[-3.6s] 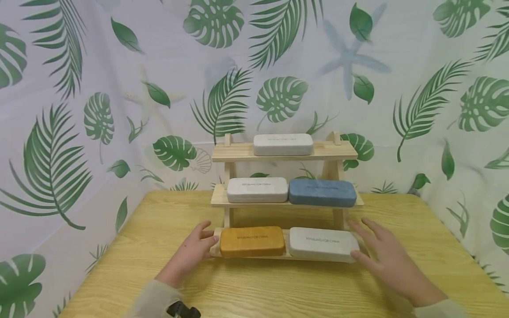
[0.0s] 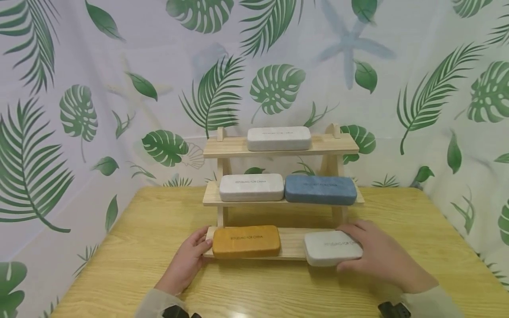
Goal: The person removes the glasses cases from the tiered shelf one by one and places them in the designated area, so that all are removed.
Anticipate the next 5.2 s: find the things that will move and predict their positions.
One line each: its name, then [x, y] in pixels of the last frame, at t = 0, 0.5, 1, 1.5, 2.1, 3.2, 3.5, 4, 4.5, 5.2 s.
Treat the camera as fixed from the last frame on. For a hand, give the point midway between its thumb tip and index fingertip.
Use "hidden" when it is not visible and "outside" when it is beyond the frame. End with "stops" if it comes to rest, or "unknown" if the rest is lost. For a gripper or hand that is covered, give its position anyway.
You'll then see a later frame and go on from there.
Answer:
white glasses case: [340, 247] [361, 236] [388, 228] [404, 217] [401, 213] [388, 217] stops
right hand: [336, 241] [356, 229] [381, 220] [397, 212] [393, 207] [378, 207] [381, 197] [384, 191] [357, 198] [308, 222]

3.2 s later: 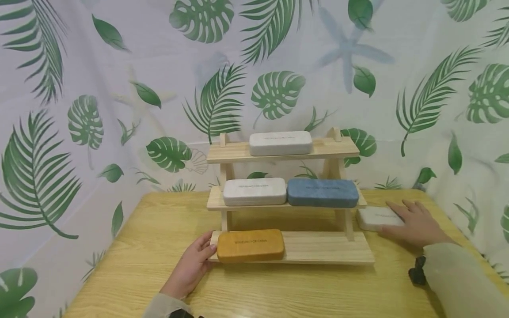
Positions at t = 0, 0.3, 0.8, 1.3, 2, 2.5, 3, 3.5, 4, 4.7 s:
right hand: [380, 209] [383, 199] [385, 192] [359, 200] [311, 225] [289, 232] [277, 230] [271, 231] [270, 232] [262, 238]

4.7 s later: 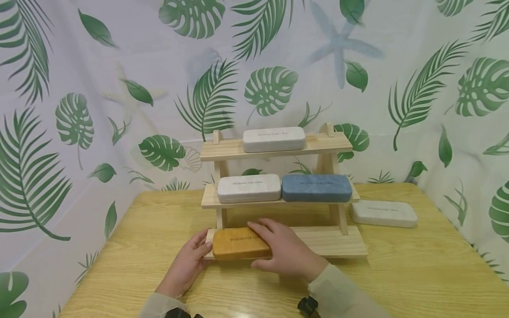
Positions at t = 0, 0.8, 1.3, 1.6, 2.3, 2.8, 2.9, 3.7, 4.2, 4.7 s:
orange glasses case: [246, 243] [246, 243] [249, 248] [260, 251] [288, 239] [301, 234] [304, 235] [340, 227] [372, 222] [401, 225]
right hand: [258, 235] [259, 237] [263, 240] [273, 243] [299, 233] [309, 230] [311, 230] [343, 223] [373, 220] [400, 222]

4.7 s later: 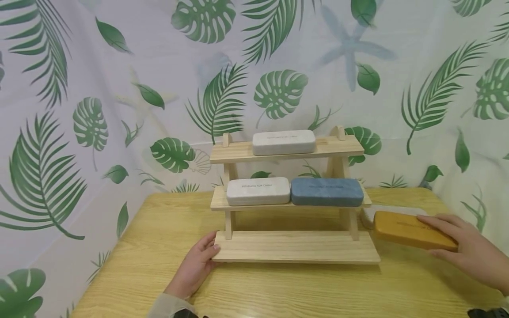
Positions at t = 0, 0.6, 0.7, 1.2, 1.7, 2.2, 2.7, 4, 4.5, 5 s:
orange glasses case: [415, 231] [404, 236] stops
right hand: [414, 228] [402, 231] [402, 229] [400, 227] [382, 211] [364, 205] [356, 200] [299, 187] [305, 185] [310, 191]

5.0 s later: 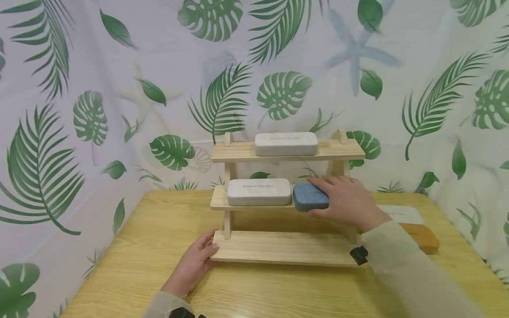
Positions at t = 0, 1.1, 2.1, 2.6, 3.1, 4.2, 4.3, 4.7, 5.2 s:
blue glasses case: [328, 198] [338, 213] [371, 222] [384, 225] [401, 231] [412, 256] stops
right hand: [310, 192] [319, 209] [351, 217] [362, 219] [379, 224] [390, 250] [388, 251] [385, 251] [383, 249]

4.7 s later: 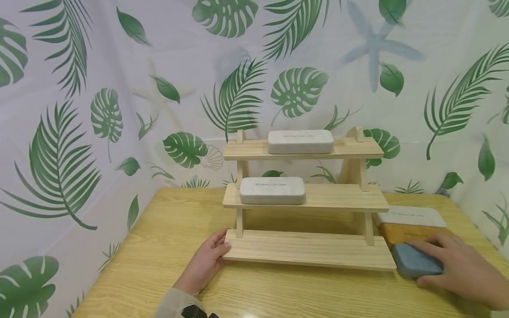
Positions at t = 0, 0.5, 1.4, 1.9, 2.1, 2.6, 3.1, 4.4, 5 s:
right hand: [404, 254] [401, 253] [390, 233] [376, 225] [372, 221] [350, 210] [329, 200] [287, 183] [290, 186]

